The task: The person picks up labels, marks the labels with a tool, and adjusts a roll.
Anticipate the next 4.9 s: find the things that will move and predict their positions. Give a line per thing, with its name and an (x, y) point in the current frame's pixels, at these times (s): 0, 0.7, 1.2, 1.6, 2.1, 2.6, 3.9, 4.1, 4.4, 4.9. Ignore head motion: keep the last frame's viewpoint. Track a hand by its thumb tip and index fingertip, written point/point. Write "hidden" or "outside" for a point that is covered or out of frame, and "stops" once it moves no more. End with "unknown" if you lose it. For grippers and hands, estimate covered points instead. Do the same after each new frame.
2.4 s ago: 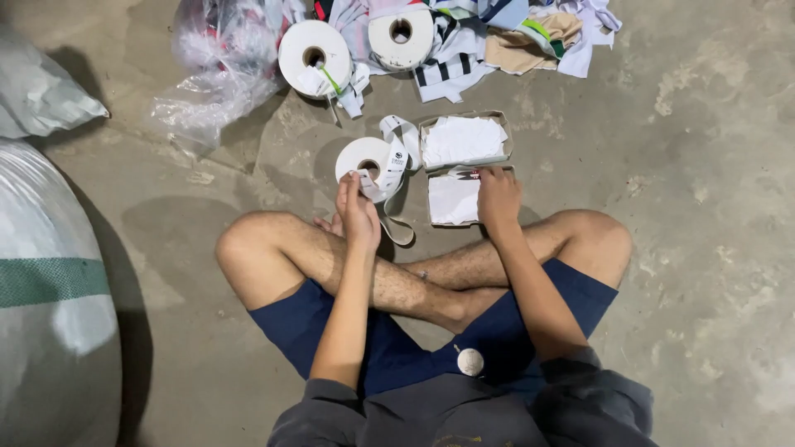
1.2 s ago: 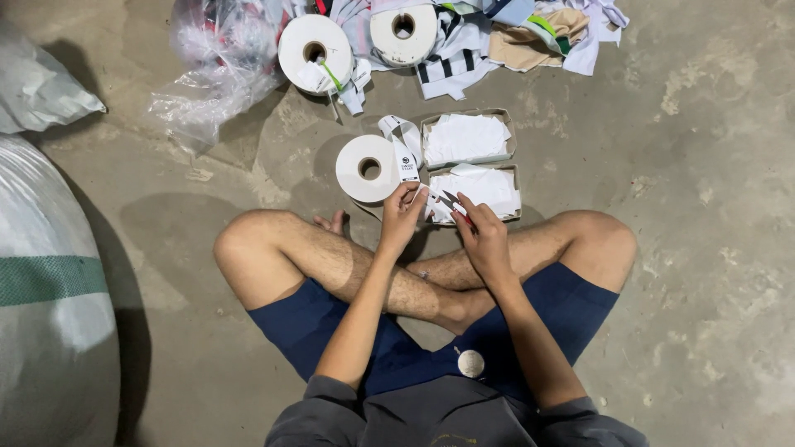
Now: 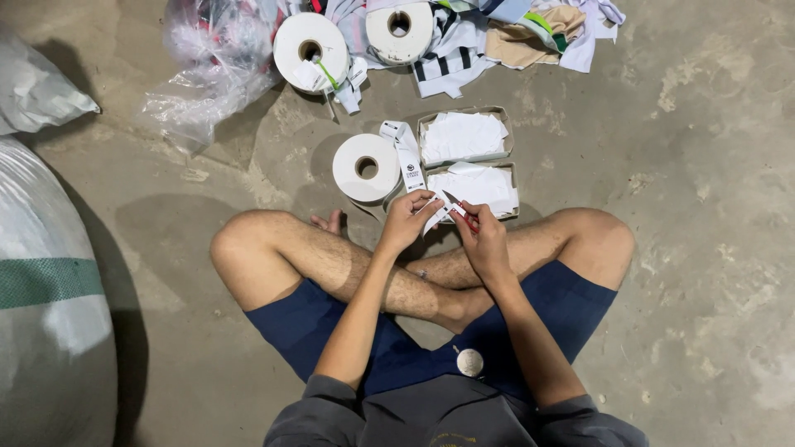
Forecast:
red thread snips: (458, 206) (457, 207) (508, 201) (537, 191) (501, 194) (468, 196) (484, 196) (490, 187) (486, 149) (483, 145)
white cut label: hidden hidden (488, 187) (479, 193) (458, 186) (463, 182) (465, 179) (469, 174) (466, 166) (471, 136)
left hand: (436, 201)/(435, 197) (441, 205)/(441, 201) (441, 203)/(439, 201) (435, 204)/(429, 199) (406, 184)/(406, 179) (419, 189)/(419, 181) (428, 186)/(428, 188) (435, 197)/(432, 184) (435, 208)/(433, 188) (442, 211)/(442, 200)
right hand: (451, 214)/(464, 212) (451, 218)/(461, 213) (497, 194)/(504, 187) (516, 183)/(514, 192) (451, 200)/(455, 210) (467, 199)/(465, 210) (458, 197)/(476, 211) (467, 189)/(482, 201) (478, 168)/(484, 169) (468, 157)/(482, 166)

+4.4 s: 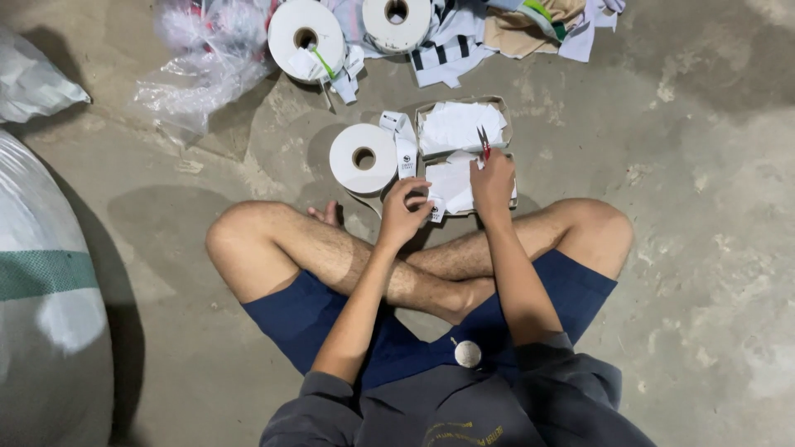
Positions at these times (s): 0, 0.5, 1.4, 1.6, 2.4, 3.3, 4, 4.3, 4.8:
red thread snips: (484, 144) (482, 141) (488, 194) (475, 201) (491, 206) stops
white printed label strip: (407, 159) (409, 159) (427, 182) (426, 182) (428, 176) stops
white cut label: (465, 161) (470, 131) hidden hidden hidden hidden hidden hidden hidden
left hand: (433, 204)/(431, 184) (440, 208)/(441, 196) (434, 198)/(438, 182) (428, 191)/(429, 175) (442, 201)/(441, 202) stops
right hand: (476, 163)/(483, 165) (467, 153)/(481, 161) (453, 207)/(483, 215) (444, 217)/(475, 220) (451, 207)/(484, 226) stops

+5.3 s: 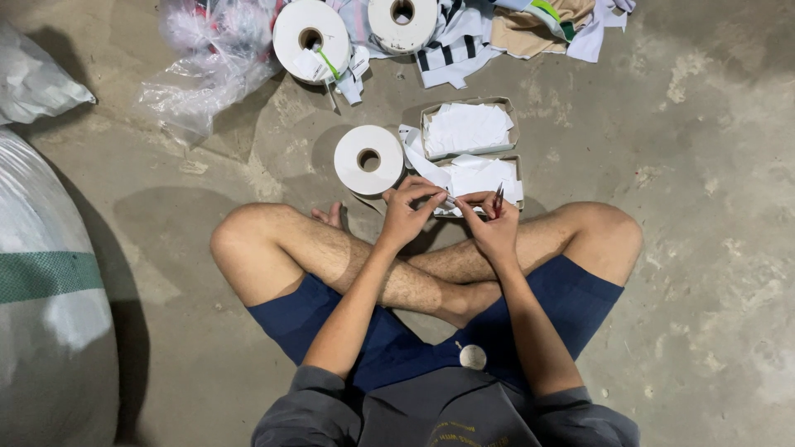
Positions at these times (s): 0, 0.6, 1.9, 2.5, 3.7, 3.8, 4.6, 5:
red thread snips: (498, 201) (498, 197) (461, 198) (462, 198) (461, 198) (461, 197) (485, 195) (527, 180)
white cut label: hidden hidden hidden hidden hidden hidden (466, 189) (493, 173)
left hand: (443, 194)/(445, 194) (445, 193)/(443, 187) (422, 176)/(425, 173) (436, 182)/(436, 177) (443, 192)/(443, 184) (443, 192)/(443, 185) (451, 196)/(445, 195) (428, 178)/(427, 177)
right hand: (456, 200)/(490, 222) (463, 196)/(489, 212) (454, 203)/(457, 185) (452, 204)/(462, 192) (452, 204)/(464, 200) (452, 205)/(464, 200) (463, 198)/(466, 191) (512, 174)/(515, 178)

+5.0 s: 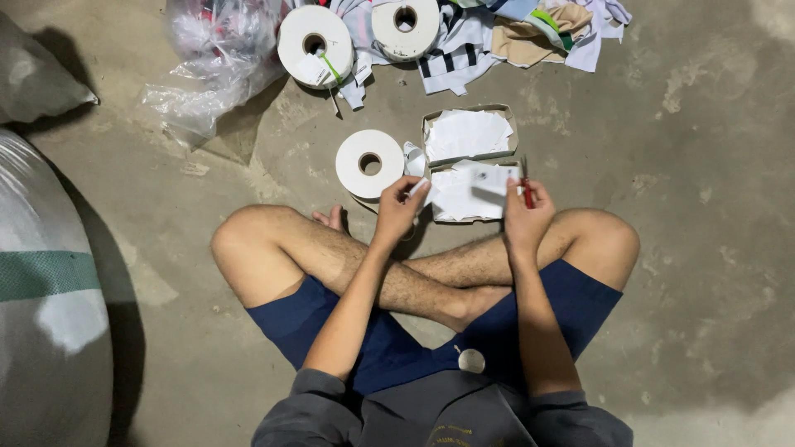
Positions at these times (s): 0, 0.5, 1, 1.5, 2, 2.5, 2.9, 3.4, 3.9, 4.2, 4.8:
red thread snips: (527, 186) (473, 191) (531, 141) (486, 143) (528, 190) (491, 199) (499, 200) (493, 208) stops
white printed label strip: (417, 174) (424, 180) (427, 169) (431, 179) (456, 189) (443, 189) (443, 186) (437, 194) stops
white cut label: (493, 179) (475, 180) (513, 144) (475, 136) hidden hidden hidden hidden hidden hidden hidden
left hand: (429, 184)/(429, 182) (421, 175)/(420, 172) (433, 193)/(436, 188) (440, 198)/(438, 178) (447, 231)/(451, 181) (438, 195)/(435, 180) (446, 204)/(443, 187) (448, 202)/(442, 198) stops
right hand: (512, 181)/(515, 184) (477, 198)/(474, 191) (527, 146)/(526, 143) (481, 136)/(479, 154) (480, 189)/(505, 210) (450, 206)/(482, 222) (456, 202)/(485, 218) (454, 202)/(486, 227) (457, 201)/(487, 226) stops

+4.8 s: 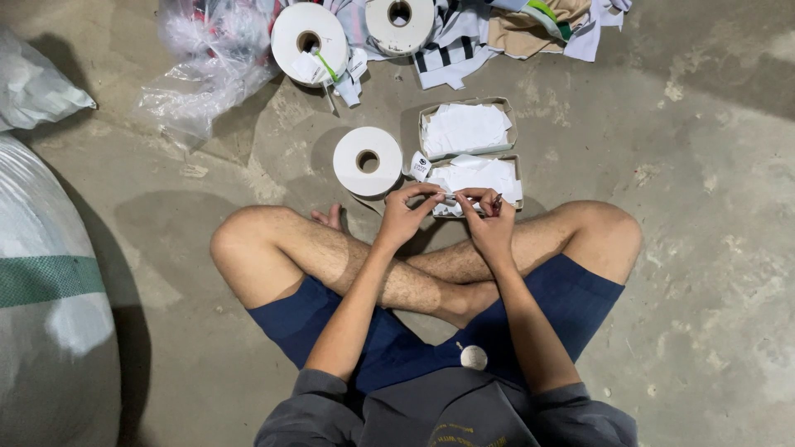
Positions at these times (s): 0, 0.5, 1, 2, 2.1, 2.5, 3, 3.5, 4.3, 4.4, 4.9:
red thread snips: (494, 204) (495, 203) (487, 207) (460, 201) stops
white printed label strip: (434, 185) (434, 184) (427, 177) (419, 179) (418, 179) (421, 180) stops
left hand: (442, 196)/(444, 190) (442, 196)/(441, 192) (441, 196)/(443, 197) (410, 174)/(415, 176) (410, 175)/(415, 174) (415, 176)/(421, 175) (415, 175)/(421, 175) (440, 193)/(436, 177) stops
right hand: (458, 196)/(488, 220) (458, 194)/(488, 219) (451, 200)/(482, 220) (452, 206)/(454, 194) (453, 206)/(453, 192) (451, 206)/(454, 187) (452, 204)/(456, 186) stops

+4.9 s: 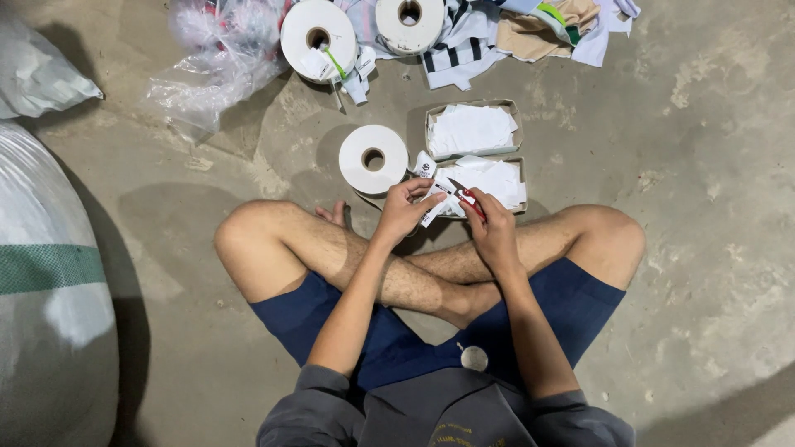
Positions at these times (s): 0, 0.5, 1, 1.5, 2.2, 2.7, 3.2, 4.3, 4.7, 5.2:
red thread snips: (468, 199) (465, 201) (466, 200) (514, 194) (541, 150) (472, 166) (494, 169) (502, 171) (495, 175) (497, 179)
white printed label strip: (432, 181) (432, 181) (431, 181) (428, 181) (424, 173) (432, 168) (442, 180) (447, 178) stops
white cut label: hidden hidden hidden (509, 172) (531, 139) hidden hidden hidden hidden hidden
left hand: (445, 196)/(439, 182) (444, 201)/(441, 187) (442, 200)/(439, 186) (448, 208)/(447, 196) (423, 175)/(417, 173) (446, 193)/(437, 186) (444, 194)/(430, 166) (452, 191)/(447, 188) (446, 182)/(443, 172) (444, 190)/(440, 178)
right hand: (462, 203)/(468, 189) (457, 206)/(463, 192) (458, 207)/(464, 191) (503, 185)/(506, 178) (532, 149)/(536, 146) (471, 160)/(454, 186) (454, 179)/(482, 193) (465, 178)/(488, 194) (455, 187)/(484, 202) (457, 186)/(485, 202)

